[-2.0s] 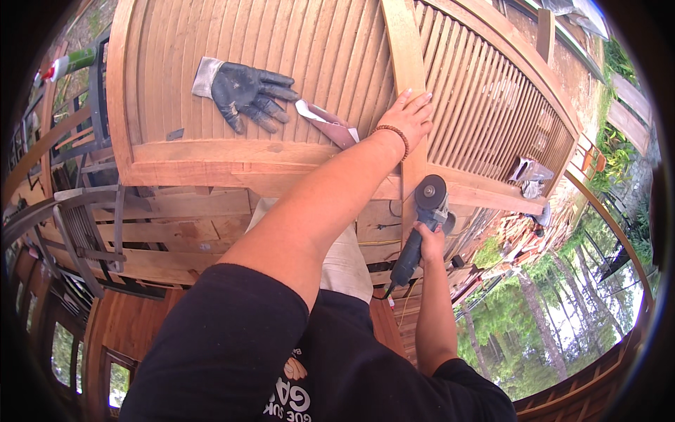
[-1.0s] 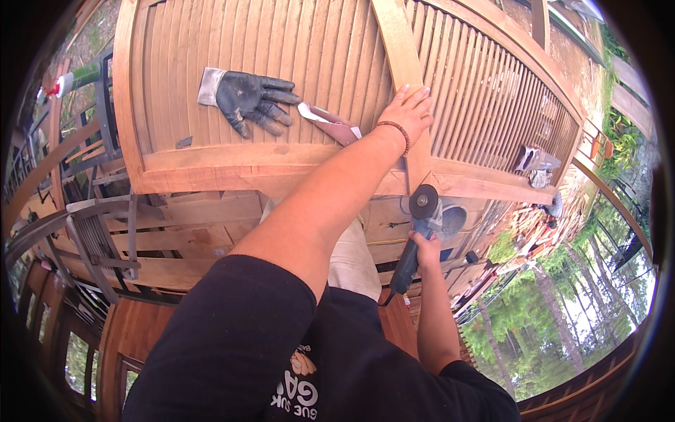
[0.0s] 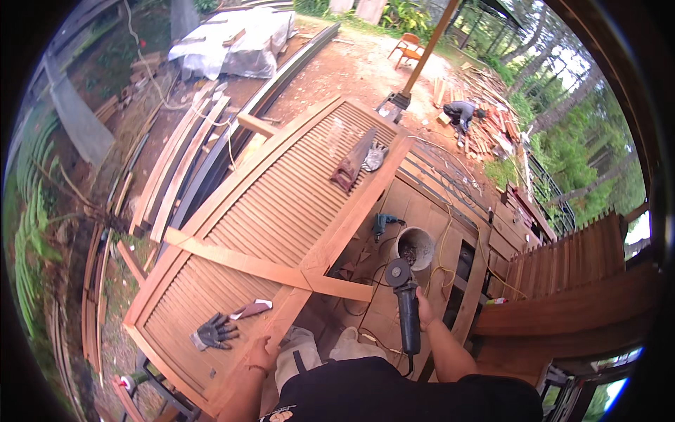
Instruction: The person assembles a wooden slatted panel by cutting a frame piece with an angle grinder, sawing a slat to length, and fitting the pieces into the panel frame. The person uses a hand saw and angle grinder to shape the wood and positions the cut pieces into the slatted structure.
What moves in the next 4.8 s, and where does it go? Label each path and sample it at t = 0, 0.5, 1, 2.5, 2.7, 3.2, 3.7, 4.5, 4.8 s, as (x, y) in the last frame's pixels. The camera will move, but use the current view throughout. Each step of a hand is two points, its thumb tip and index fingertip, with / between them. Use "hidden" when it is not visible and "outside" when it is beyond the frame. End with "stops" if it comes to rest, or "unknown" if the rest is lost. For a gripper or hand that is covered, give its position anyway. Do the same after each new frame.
dark angle grinder: (406, 304) (439, 291) (440, 290) (413, 381) (412, 369) (403, 327) (366, 298) (352, 268) (357, 260)
long flat wooden slat: (258, 268) (258, 268) (258, 268) (258, 268) (258, 268) (258, 268) (270, 288) (275, 282) (270, 279)
left hand: (279, 348)/(269, 338) (378, 324)/(367, 313) (433, 332)/(419, 329) (278, 337)/(279, 334) (254, 316)/(253, 311) (258, 292)/(251, 283) (269, 262)/(261, 263) (278, 270)/(268, 270) (281, 275)/(276, 271)
right hand: (419, 285)/(401, 298) (441, 289)/(429, 290) (440, 288)/(426, 280) (406, 385)/(407, 383) (404, 376)/(408, 374) (403, 339)/(410, 335) (368, 304)/(372, 301) (353, 276)/(358, 272) (378, 241)/(380, 237)

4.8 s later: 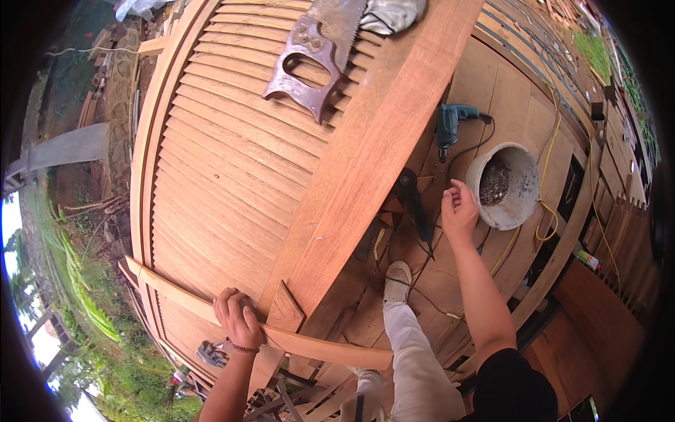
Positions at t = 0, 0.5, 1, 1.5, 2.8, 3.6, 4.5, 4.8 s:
long flat wooden slat: (232, 320) (224, 307) (221, 307) (218, 297) stops
hand saw with reddish-brown handle: (327, 26) (361, 9) (417, 182) (322, 352) (345, 353) (352, 375) (350, 364) (355, 370)
left hand: (248, 308)/(244, 296) (255, 292)/(253, 290) (254, 285)/(254, 284) (245, 279)/(250, 273) (242, 279)/(245, 275) (241, 280)/(245, 278) (247, 284)/(252, 282) (245, 282)/(251, 280)
right hand: (446, 191)/(450, 179) (320, 83)/(323, 63) (360, 362)/(373, 355) (341, 404)/(344, 403) (359, 398)/(363, 399) (361, 410)/(365, 405) (355, 401)/(358, 397) (366, 408)/(366, 402)

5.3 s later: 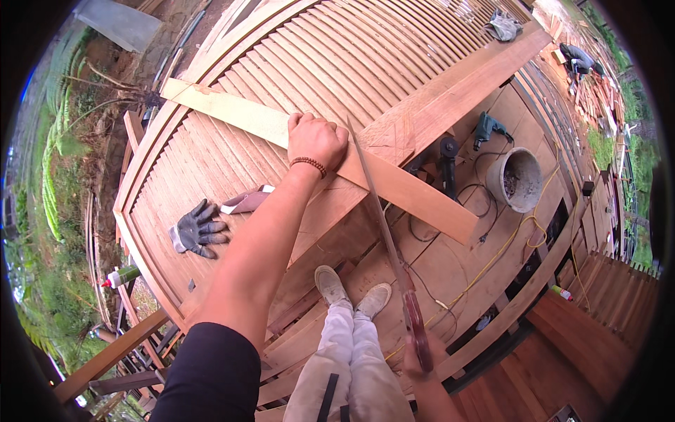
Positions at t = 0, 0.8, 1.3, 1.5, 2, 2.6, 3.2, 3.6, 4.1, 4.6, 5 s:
hand saw with reddish-brown handle: (394, 258) (393, 266) (376, 223) (365, 207) (381, 264) (375, 213) (368, 188) (368, 171) (382, 219) (390, 258) (385, 247)
left hand: (338, 128)/(329, 140) (334, 127)/(325, 140) (331, 126)/(322, 135) (324, 125)/(314, 135) (327, 127)/(318, 137) (333, 127)/(323, 135) (337, 128)/(329, 137) (340, 128)/(332, 136) (337, 129)/(329, 139) (337, 127)/(328, 138) (331, 125)/(322, 137)
right hand: (408, 335)/(408, 325) (400, 323)/(401, 323) (391, 294)/(396, 298) (377, 286)/(381, 289) (388, 322)/(391, 323) (390, 285)/(392, 288) (378, 259)/(381, 260) (382, 241)/(387, 250) (395, 292)/(397, 297) (399, 326)/(399, 328) (395, 318)/(397, 318)

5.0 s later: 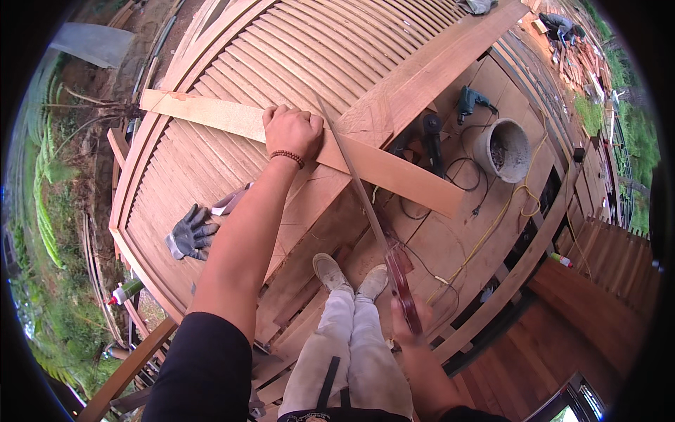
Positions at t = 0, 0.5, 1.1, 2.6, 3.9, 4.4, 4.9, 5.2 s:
long flat wooden slat: (274, 127) (276, 127) (279, 125) (244, 114) (298, 152) (325, 174) (335, 163) (340, 158)
hand saw with reddish-brown handle: (378, 230) (387, 252) (357, 173) (449, 176) (433, 244) (426, 198) (409, 221) (407, 150)
left hand: (313, 116)/(305, 128) (315, 118)/(308, 129) (320, 113)/(312, 124) (319, 116)/(314, 123) (306, 182)/(276, 151) (334, 195)/(308, 159) (366, 163)/(330, 130) (367, 163)/(332, 133)
right hand: (394, 300)/(396, 300) (398, 320)/(401, 320) (375, 238)/(381, 243) (445, 292)/(439, 297) (414, 335)/(415, 338) (422, 281)/(421, 286) (406, 295)/(408, 301) (403, 218)/(407, 229)

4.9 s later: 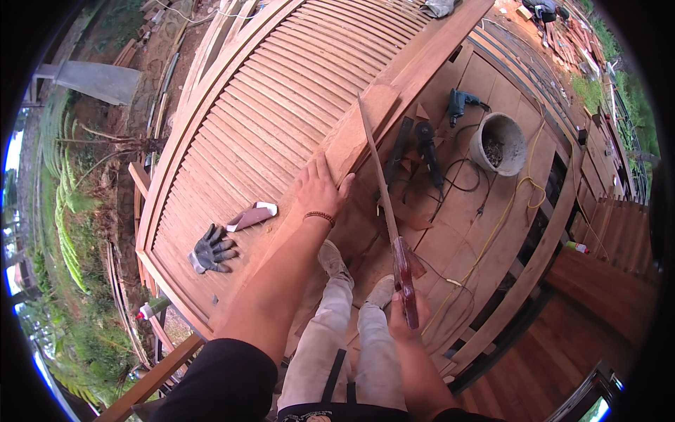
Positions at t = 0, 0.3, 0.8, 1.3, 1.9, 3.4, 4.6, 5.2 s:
long flat wooden slat: (325, 179) (328, 175) (326, 174) (328, 174) (331, 173) (326, 171) (329, 173) (333, 168)
hand saw with reddish-brown handle: (391, 222) (380, 159) (379, 183) (386, 209) (384, 169) (380, 184) (384, 174) (375, 118)
right hand: (395, 289)/(399, 295) (384, 219)/(389, 229) (385, 247)/(389, 258) (389, 279)/(392, 284) (391, 237)/(393, 243) (384, 242)/(386, 249) (387, 234)/(389, 240) (379, 175)/(383, 187)

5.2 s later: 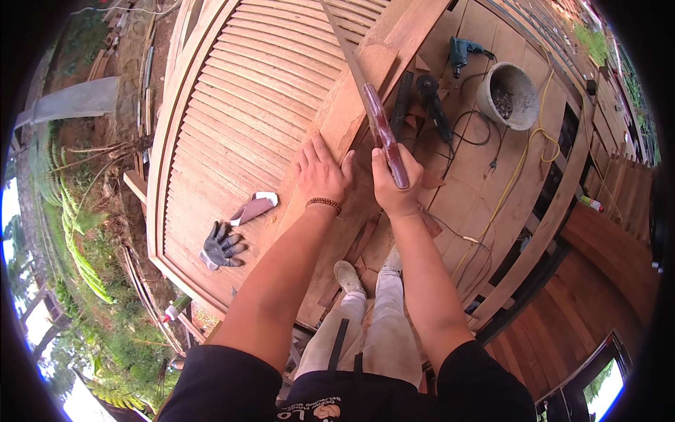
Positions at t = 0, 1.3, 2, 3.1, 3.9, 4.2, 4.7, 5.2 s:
long flat wooden slat: (327, 146) (313, 142) (323, 143) (333, 141) (330, 142) stops
hand saw with reddish-brown handle: (364, 87) (379, 165) (384, 164) (370, 97) (372, 116) (389, 193) (385, 166) (366, 121)
left hand: (352, 151)/(311, 132) (341, 139)/(298, 125) (348, 145)/(311, 126) (357, 148)/(320, 133) (355, 149)/(318, 134) (349, 147)/(312, 135) stops
right hand: (378, 151)/(384, 163) (395, 229)/(399, 233) (391, 237)/(398, 245) (381, 167)/(388, 178) (386, 183)/(391, 192) (401, 264)/(403, 262) (396, 229)/(399, 233) (381, 192)/(385, 194)

